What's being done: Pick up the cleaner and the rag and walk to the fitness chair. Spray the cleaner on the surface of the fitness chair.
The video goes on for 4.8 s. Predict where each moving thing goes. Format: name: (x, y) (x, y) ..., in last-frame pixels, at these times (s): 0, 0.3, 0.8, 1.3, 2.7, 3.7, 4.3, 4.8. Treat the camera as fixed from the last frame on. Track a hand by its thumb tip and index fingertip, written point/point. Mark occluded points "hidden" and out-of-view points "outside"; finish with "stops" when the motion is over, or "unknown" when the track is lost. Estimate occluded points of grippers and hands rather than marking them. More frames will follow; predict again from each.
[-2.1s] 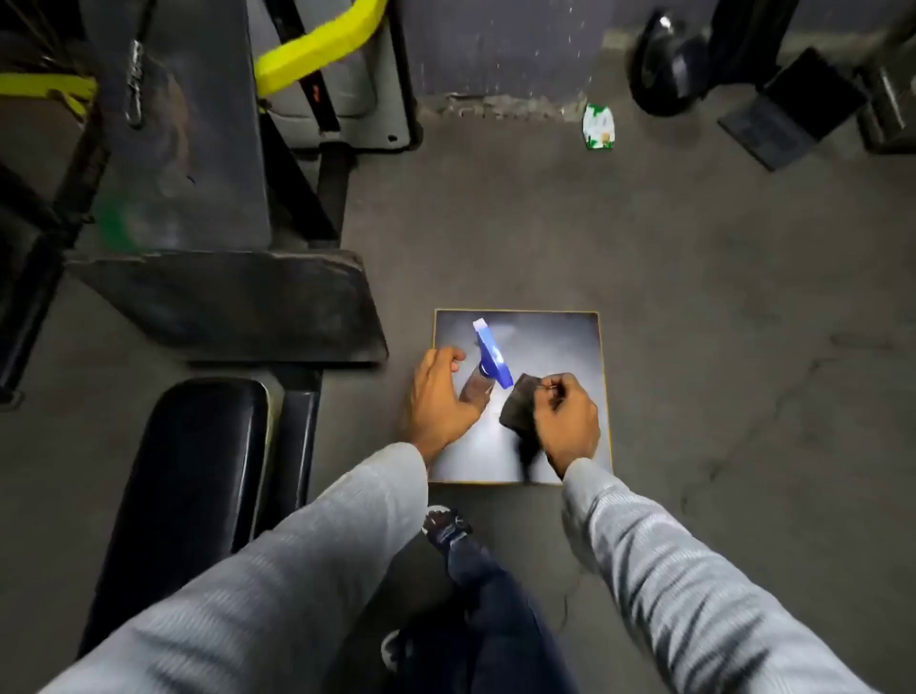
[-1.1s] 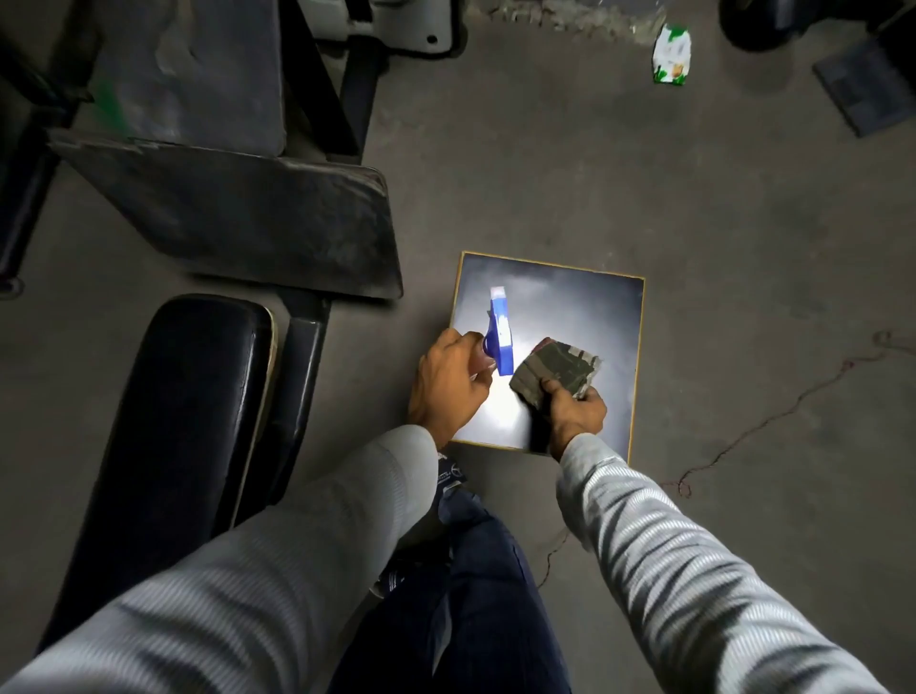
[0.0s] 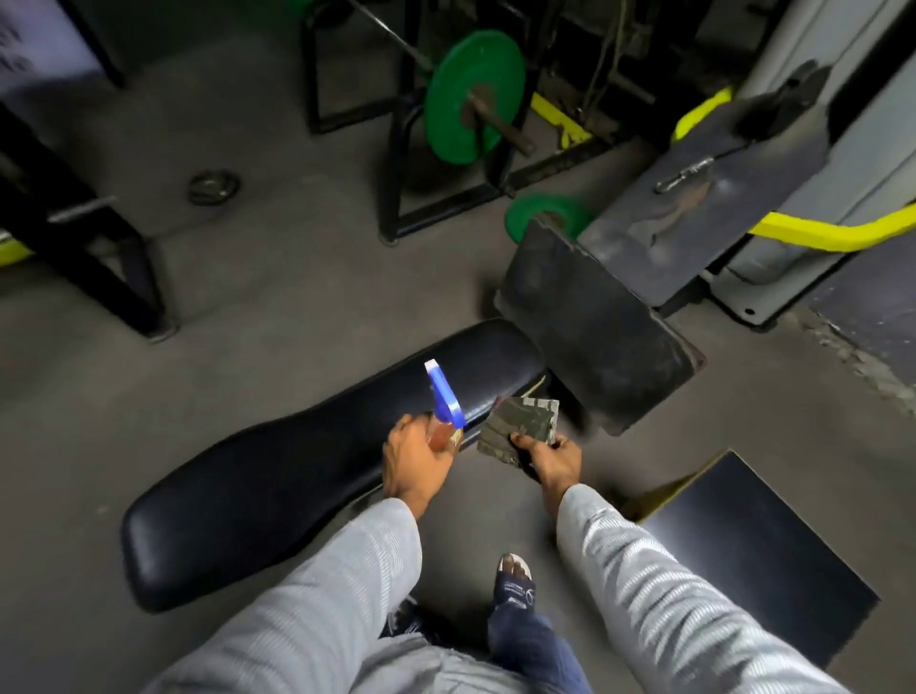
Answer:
spray bottle with blue nozzle and orange liquid: (442, 424) (347, 432) (319, 430) (335, 419) (263, 497) (241, 497) (280, 479) (302, 467)
folded olive patterned rag: (517, 429) (429, 422) (399, 419) (395, 419) (384, 418) stops
left hand: (450, 441)/(439, 438) (359, 448)/(345, 450) (329, 427)/(323, 440) (339, 421)/(334, 427) (218, 522)/(172, 544) (235, 517)/(183, 549) (246, 501)/(207, 517) (248, 501)/(209, 516)
right hand: (510, 440)/(521, 436) (424, 435)/(436, 427) (393, 433)/(409, 431) (404, 429)/(413, 414) (217, 493)/(231, 492) (195, 492)/(213, 496) (243, 470)/(260, 473) (267, 454)/(282, 458)

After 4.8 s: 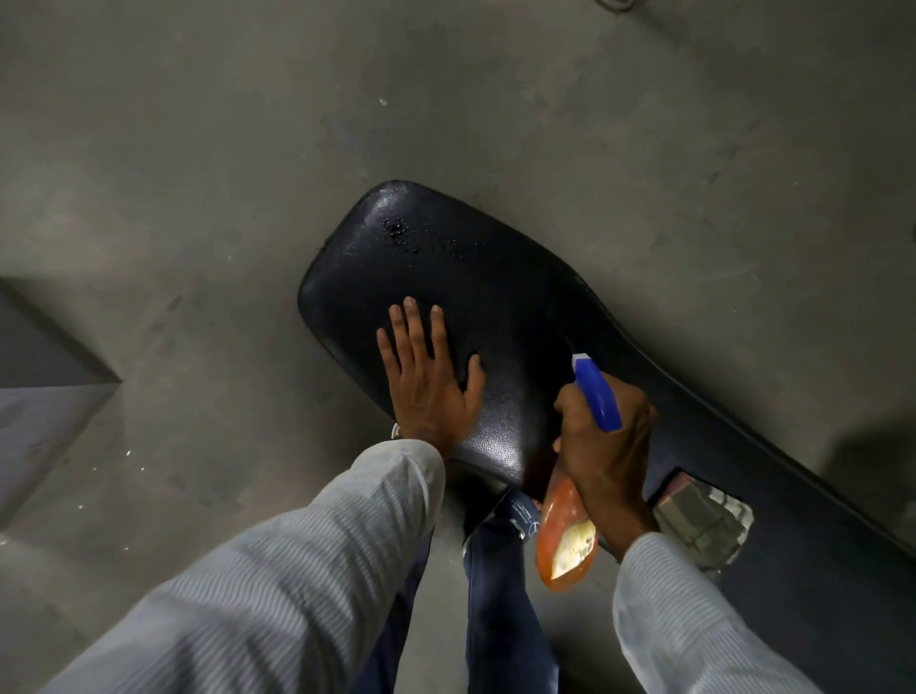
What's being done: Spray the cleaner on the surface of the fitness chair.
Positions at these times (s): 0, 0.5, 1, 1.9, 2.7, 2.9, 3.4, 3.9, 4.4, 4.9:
spray bottle with blue nozzle and orange liquid: (577, 479) (595, 522) (620, 563) (595, 621) (610, 622) (584, 554) (473, 447) (393, 457) (380, 466) (378, 474)
left hand: (470, 353)/(428, 310) (538, 382)/(518, 327) (539, 386)/(519, 330) (539, 387)/(519, 330) (542, 386)/(523, 331) (542, 427)/(535, 367) (524, 435)/(495, 378) (434, 405)/(422, 416) (425, 391)/(412, 420) (399, 399)/(394, 435)
right hand: (569, 389)/(572, 420) (595, 433)/(598, 458) (631, 473)/(625, 499) (590, 528)/(592, 554) (627, 523)/(618, 543) (600, 470)/(590, 481) (446, 375)/(486, 383) (488, 427)/(512, 376) (474, 433)/(533, 358) (476, 434)/(533, 358)

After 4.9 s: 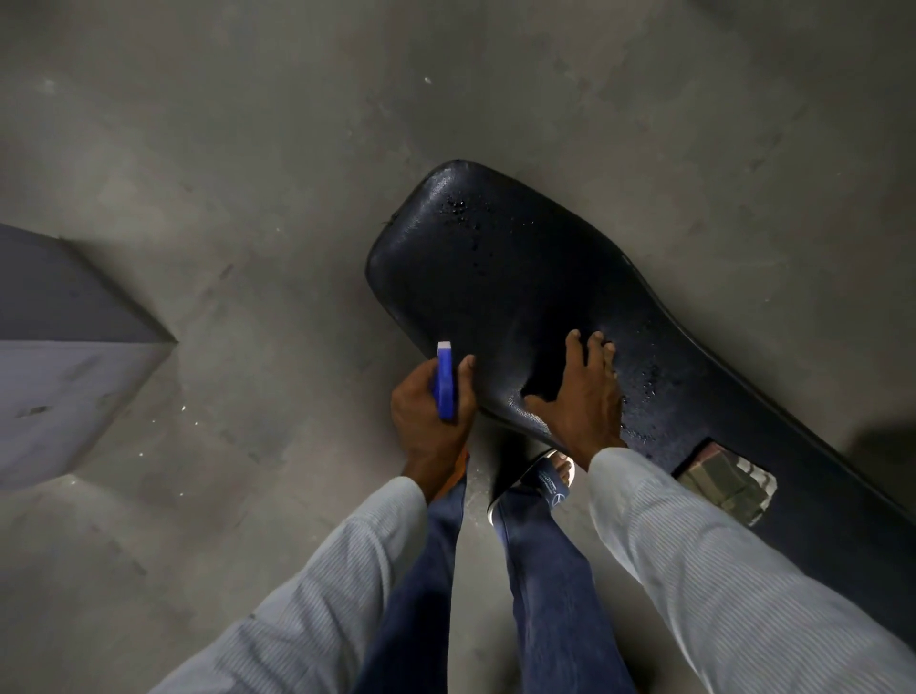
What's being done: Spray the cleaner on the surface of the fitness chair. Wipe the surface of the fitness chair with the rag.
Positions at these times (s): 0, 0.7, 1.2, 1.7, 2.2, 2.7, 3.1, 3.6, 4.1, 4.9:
spray bottle with blue nozzle and orange liquid: (447, 422) (477, 475) (502, 494) (513, 483) (537, 483) (581, 491) (677, 499) (859, 582) (837, 565) (856, 586)
folded olive patterned rag: (727, 484) (727, 484) (727, 484) (727, 484) (727, 484) (727, 484) (727, 484) (741, 504) (709, 474) (675, 469)
left hand: (468, 358)/(460, 389) (503, 427)/(496, 447) (532, 457)/(521, 472) (551, 440)/(544, 459) (586, 450)/(578, 458) (655, 471)/(646, 478) (863, 550)/(821, 550) (867, 607)/(850, 552) (787, 573)/(808, 557) (630, 449)/(624, 404)
right hand: (526, 397)/(581, 330) (529, 398)/(581, 331) (535, 401)/(583, 331) (581, 430)/(593, 380) (615, 449)/(624, 406) (624, 510)/(637, 459) (683, 536)/(695, 500) (906, 611)/(904, 636) (871, 603)/(878, 612) (684, 472)/(732, 459)

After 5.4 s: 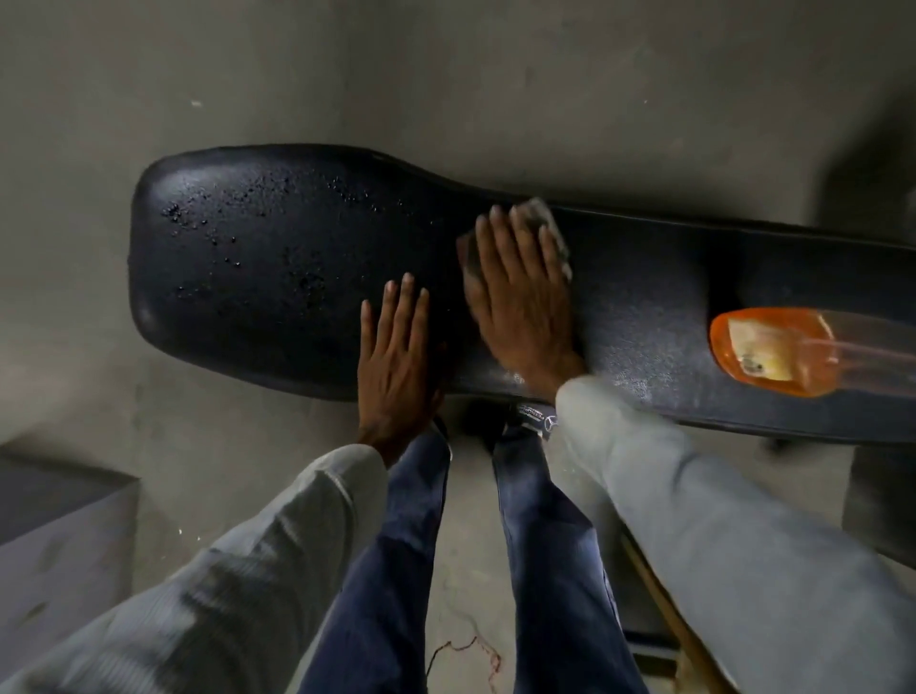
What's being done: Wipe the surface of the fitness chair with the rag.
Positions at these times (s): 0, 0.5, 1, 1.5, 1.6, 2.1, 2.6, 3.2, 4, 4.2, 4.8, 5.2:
folded olive patterned rag: (518, 250) (497, 246) (475, 249) (490, 331) (487, 318) (461, 267) (393, 305) (365, 297) (407, 192) (381, 262) (326, 284) (362, 284)
left hand: (438, 342)/(415, 291) (426, 336)/(401, 281) (415, 332)/(395, 281) (417, 333)/(399, 284) (417, 332)/(399, 282) (438, 322)/(409, 259) (395, 323)/(357, 285) (385, 297)/(348, 261) (413, 197)/(401, 154) (385, 276)/(370, 227) (330, 282)/(301, 244) (368, 301)/(346, 252)
right hand: (473, 269)/(492, 215) (445, 261)/(463, 208) (425, 274)/(434, 218) (436, 368)/(443, 307) (430, 357)/(436, 296) (493, 263)/(485, 216) (463, 250)/(469, 201) (467, 248)/(472, 196) (466, 249)/(469, 196) (467, 250)/(470, 196) (447, 255)/(465, 193) (442, 251)/(457, 197)

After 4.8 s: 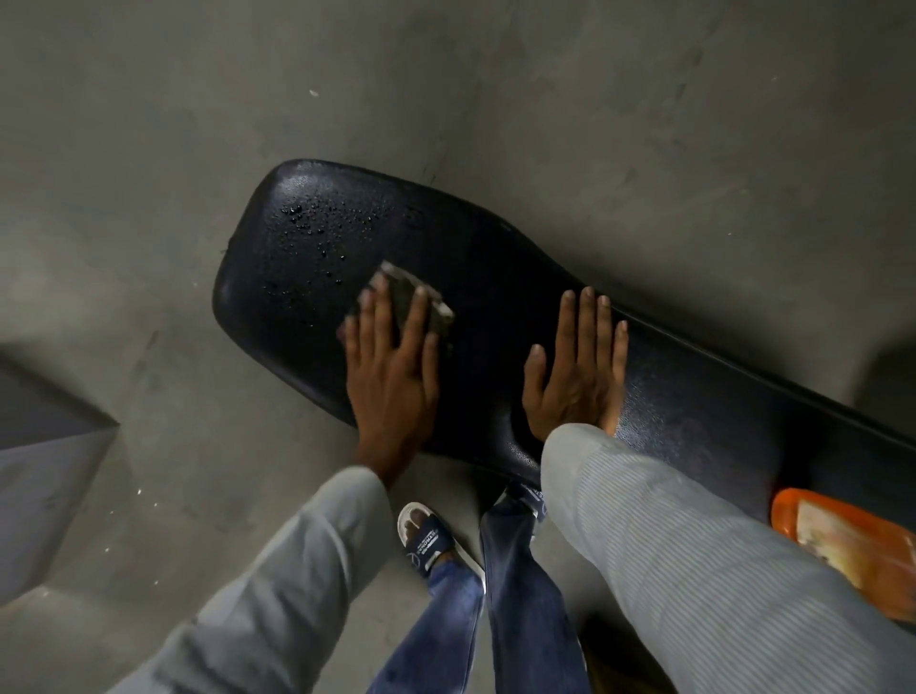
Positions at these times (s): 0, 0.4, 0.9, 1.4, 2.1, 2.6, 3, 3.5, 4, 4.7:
folded olive patterned rag: (398, 315) (421, 332) (354, 349) (338, 341) (283, 231) (303, 238) (407, 246) (414, 245) (435, 327) (358, 233)
left hand: (428, 332)/(411, 286) (459, 365)/(454, 310) (392, 365)/(358, 325) (376, 345)/(335, 313) (315, 236)/(279, 197) (333, 254)/(308, 207) (441, 282)/(427, 229) (297, 248)/(259, 207) (301, 251)/(262, 210) (293, 249)/(259, 209)
right hand: (545, 342)/(583, 291) (543, 338)/(575, 293) (474, 285)/(497, 237) (476, 288)/(497, 239) (477, 287)/(496, 239) (479, 285)/(500, 239) (481, 291)/(498, 240) (348, 267)/(359, 213) (379, 350)/(393, 301) (317, 251)/(303, 214)

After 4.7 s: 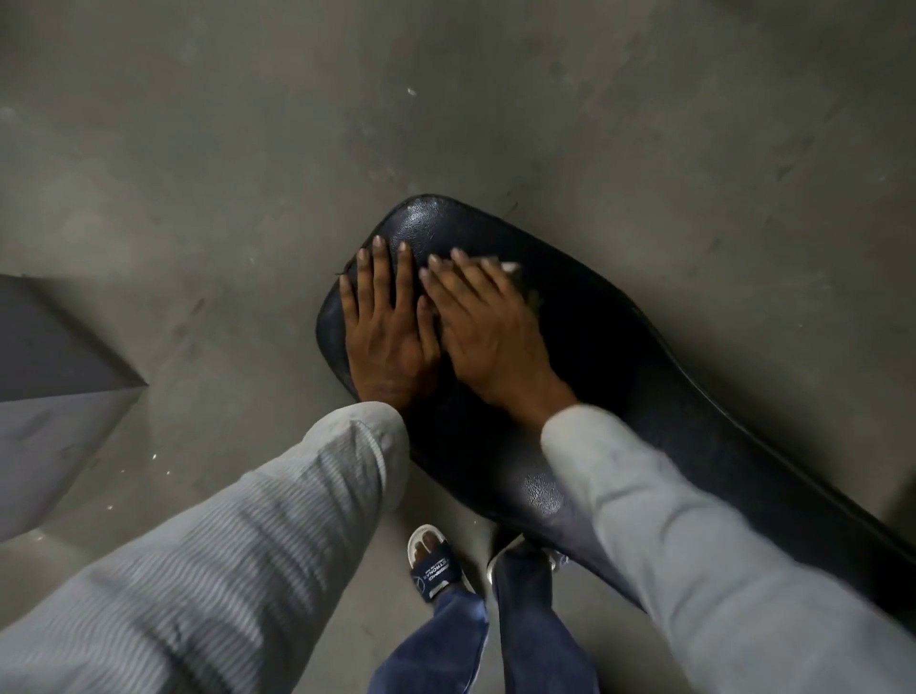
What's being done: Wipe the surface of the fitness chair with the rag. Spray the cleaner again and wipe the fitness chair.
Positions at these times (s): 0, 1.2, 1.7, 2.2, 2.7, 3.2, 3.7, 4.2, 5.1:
spray bottle with blue nozzle and orange liquid: (891, 691) (891, 691) (891, 691) (891, 691) (891, 691) (891, 691) (891, 691) outside (669, 685)
folded olive patterned rag: (494, 296) (610, 369) (677, 423) (693, 465) (674, 483) (724, 482) (717, 491) stops
left hand: (419, 295)/(392, 246) (427, 298)/(399, 247) (612, 386)/(624, 330) (632, 409)/(644, 357) (632, 410)/(642, 358) (719, 512)/(710, 491) (847, 649)/(835, 633) outside (710, 550)/(750, 496)
right hand: (448, 305)/(438, 261) (595, 356)/(621, 311) (648, 418)/(678, 371) (674, 450)/(705, 404) (645, 468)/(681, 426) (770, 565)/(767, 540) outside outside (803, 665)/outside

